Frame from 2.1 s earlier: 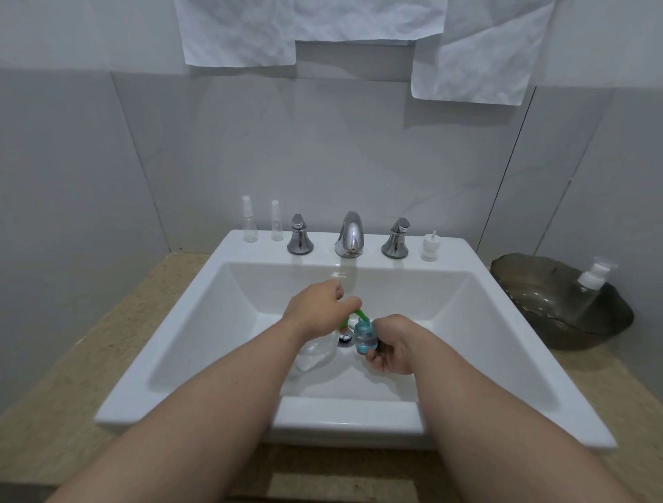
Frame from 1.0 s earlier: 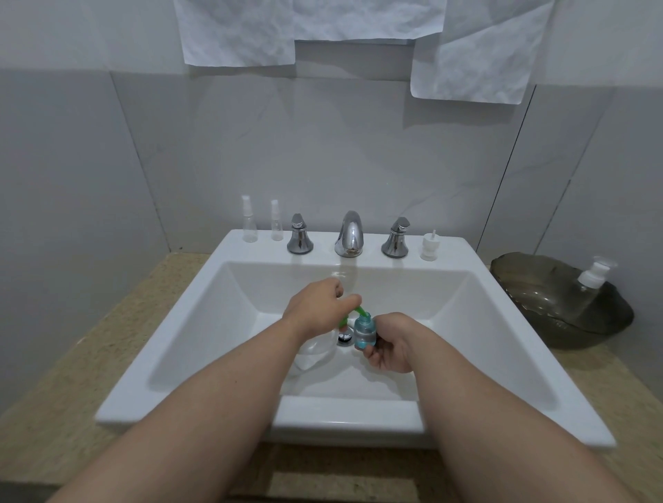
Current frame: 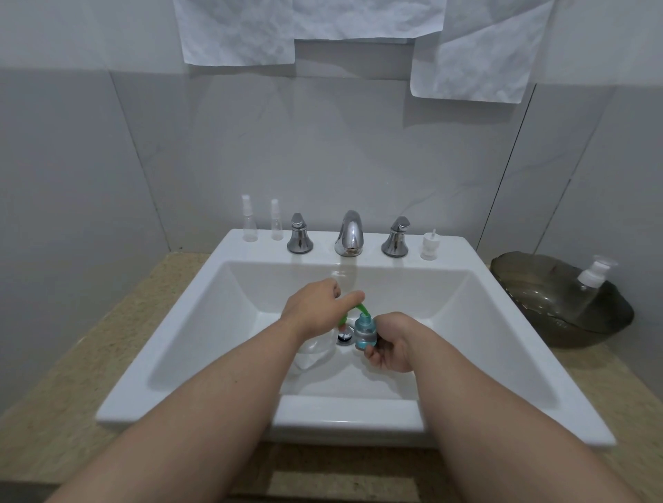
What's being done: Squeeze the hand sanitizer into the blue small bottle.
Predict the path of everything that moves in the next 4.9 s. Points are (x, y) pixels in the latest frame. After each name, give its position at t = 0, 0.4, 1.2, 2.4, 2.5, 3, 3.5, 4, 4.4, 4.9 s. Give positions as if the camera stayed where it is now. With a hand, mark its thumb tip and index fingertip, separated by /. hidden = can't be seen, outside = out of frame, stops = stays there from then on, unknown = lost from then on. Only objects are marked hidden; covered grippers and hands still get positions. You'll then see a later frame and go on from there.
left hand: (360, 289)/(333, 302) (359, 294)/(334, 301) (349, 298)/(333, 298) (356, 293)/(334, 301) (355, 294)/(334, 299) (350, 299)/(335, 298) (358, 290)/(332, 302) (358, 295)/(334, 301) (354, 298)/(334, 299) (351, 298)/(333, 299)

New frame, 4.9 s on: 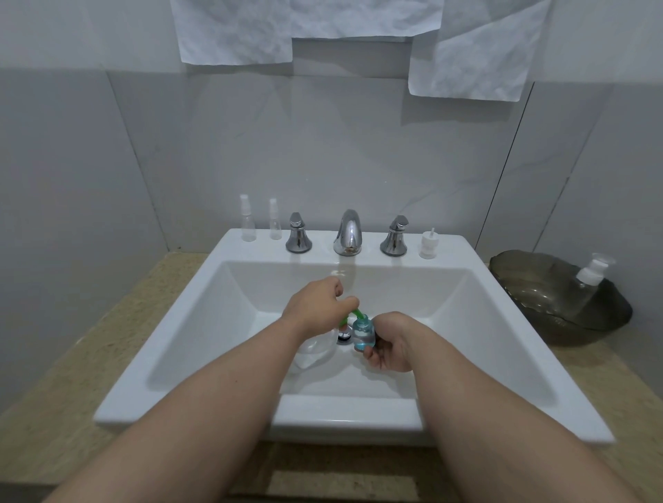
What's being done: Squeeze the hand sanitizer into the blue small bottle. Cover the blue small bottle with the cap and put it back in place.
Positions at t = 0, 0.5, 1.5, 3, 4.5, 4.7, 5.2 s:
left hand: (351, 298)/(332, 298) (359, 291)/(332, 301) (351, 296)/(332, 298) (350, 296)/(333, 298) (353, 292)/(332, 300) (351, 294)/(332, 300) (355, 281)/(326, 300)

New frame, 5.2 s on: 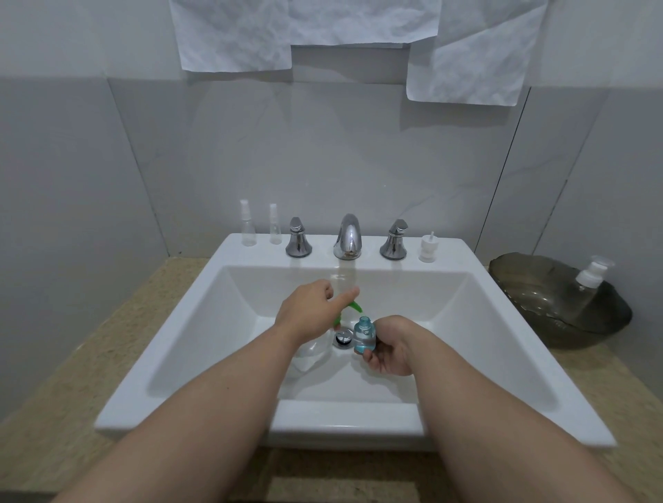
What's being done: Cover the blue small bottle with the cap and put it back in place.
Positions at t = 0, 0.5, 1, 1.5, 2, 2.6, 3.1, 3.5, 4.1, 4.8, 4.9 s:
clear hand sanitizer bottle with green pump: (313, 347) (305, 330) (308, 319) stops
small blue bottle: (365, 336) (374, 320) (404, 306) (454, 331) (452, 319) (445, 331) (438, 334) (435, 334) (430, 341) stops
white pump cap: (429, 248) (429, 248) (429, 248) (429, 248) (431, 244) (419, 297) (429, 307) (420, 308) (420, 320) stops
left hand: (355, 285)/(327, 304) (316, 304)/(294, 286) (327, 279)/(307, 256) (437, 265)/(421, 243) (437, 248)/(424, 245) (429, 309)/(423, 276) (435, 316)/(440, 297) (436, 311)/(424, 302) (427, 331)/(432, 314) (432, 319)/(423, 311) (423, 329)/(433, 318)
right hand: (374, 342)/(354, 342) (387, 330)/(370, 321) (417, 320)/(397, 310) (465, 343)/(445, 333) (461, 331)/(443, 319) (460, 339)/(439, 333) (444, 335)/(429, 333) (434, 329)/(427, 335) (432, 330)/(422, 342) stops

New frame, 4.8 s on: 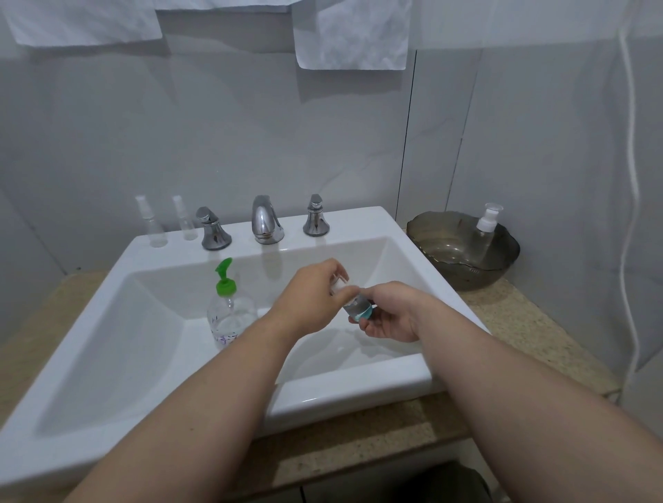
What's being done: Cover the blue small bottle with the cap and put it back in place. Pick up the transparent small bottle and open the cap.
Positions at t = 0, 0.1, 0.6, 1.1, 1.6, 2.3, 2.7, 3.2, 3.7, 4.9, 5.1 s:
small blue bottle: (359, 307) (362, 308) (362, 304) (369, 305) (361, 306) (360, 294) (373, 234) (443, 240) (429, 249) stops
white pump cap: (341, 287) (345, 289) (342, 280) (348, 284) (339, 294) (334, 275) (393, 209) (443, 213) (433, 221) (433, 229) (433, 229)
left hand: (354, 286)/(346, 280) (348, 297)/(355, 285) (355, 286)/(354, 267) (354, 289)/(354, 276) (354, 282)/(341, 293) (349, 278)/(337, 264) (302, 250)/(306, 265) (325, 262)/(320, 280) (330, 265)/(324, 281) (170, 232)/(157, 232) (185, 217)/(168, 212)
right hand: (360, 299)/(354, 311) (363, 297)/(355, 311) (364, 300)/(355, 306) (368, 308)/(363, 314) (359, 291)/(353, 305) (355, 267)/(348, 295) (369, 220)/(368, 223) (436, 232)/(441, 236) (433, 235)/(438, 234) (279, 293)/(277, 294) (274, 290)/(273, 292)

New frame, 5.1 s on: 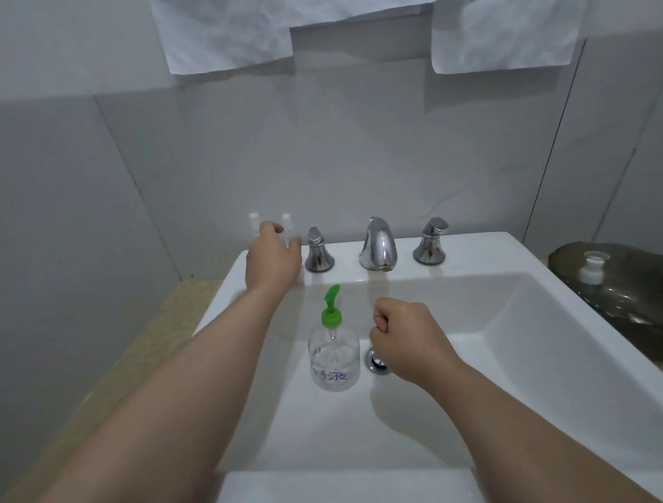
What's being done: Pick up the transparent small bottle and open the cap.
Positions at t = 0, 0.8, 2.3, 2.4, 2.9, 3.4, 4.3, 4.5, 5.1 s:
small transparent bottle: (291, 241) (294, 288) (347, 338) (339, 335) (415, 320) (402, 299) (426, 309) (416, 322) (395, 332)
small white spray cap: (287, 222) (288, 260) (375, 334) (392, 330) (481, 251) (465, 252) stops
left hand: (294, 236)/(278, 229) (297, 261)/(301, 294) (331, 304)/(338, 348) (320, 302)/(331, 346) (413, 325)/(409, 330) (402, 319)/(399, 310) (319, 266)/(308, 281) (342, 302)/(330, 307) (343, 273)/(368, 305)
right hand: (387, 329)/(389, 333) (388, 322)/(398, 327) (366, 319)/(371, 333) (378, 316)/(383, 324) (474, 253)/(482, 244) (475, 243)/(494, 233) (416, 292)/(425, 297) (409, 304)/(414, 305) (388, 317)/(382, 323)

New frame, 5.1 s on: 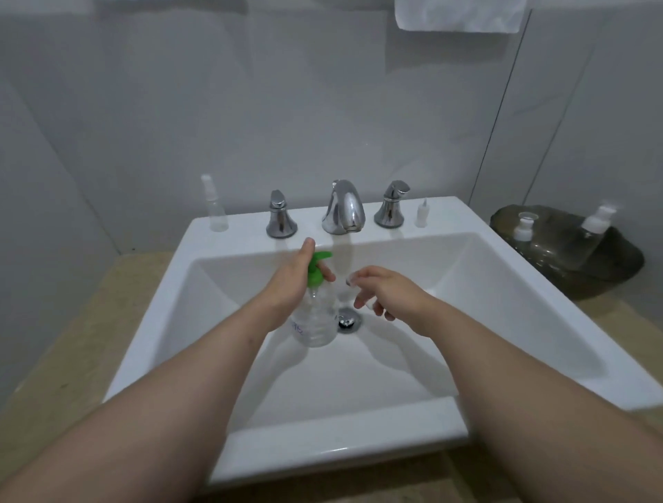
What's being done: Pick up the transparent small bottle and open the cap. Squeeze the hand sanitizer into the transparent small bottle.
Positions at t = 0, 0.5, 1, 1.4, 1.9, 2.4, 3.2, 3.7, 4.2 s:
clear hand sanitizer bottle with green pump: (314, 311) (321, 312) (327, 304) (332, 310) (329, 306) (329, 312) (307, 327) (313, 328) (313, 328)
left hand: (308, 238)/(334, 269) (315, 243)/(328, 267) (314, 245)/(332, 279) (319, 243)/(333, 282) (317, 244)/(330, 282) (317, 245)/(327, 287) (319, 243)/(315, 297) (326, 248)/(319, 298) (328, 248)/(320, 292)
right hand: (354, 279)/(348, 285) (370, 280)/(356, 300) (362, 283)/(348, 303) (366, 273)/(351, 295) (365, 273)/(350, 294) (367, 273)/(351, 291) (358, 292)/(344, 288) (362, 282)/(342, 285) (361, 283)/(341, 285)

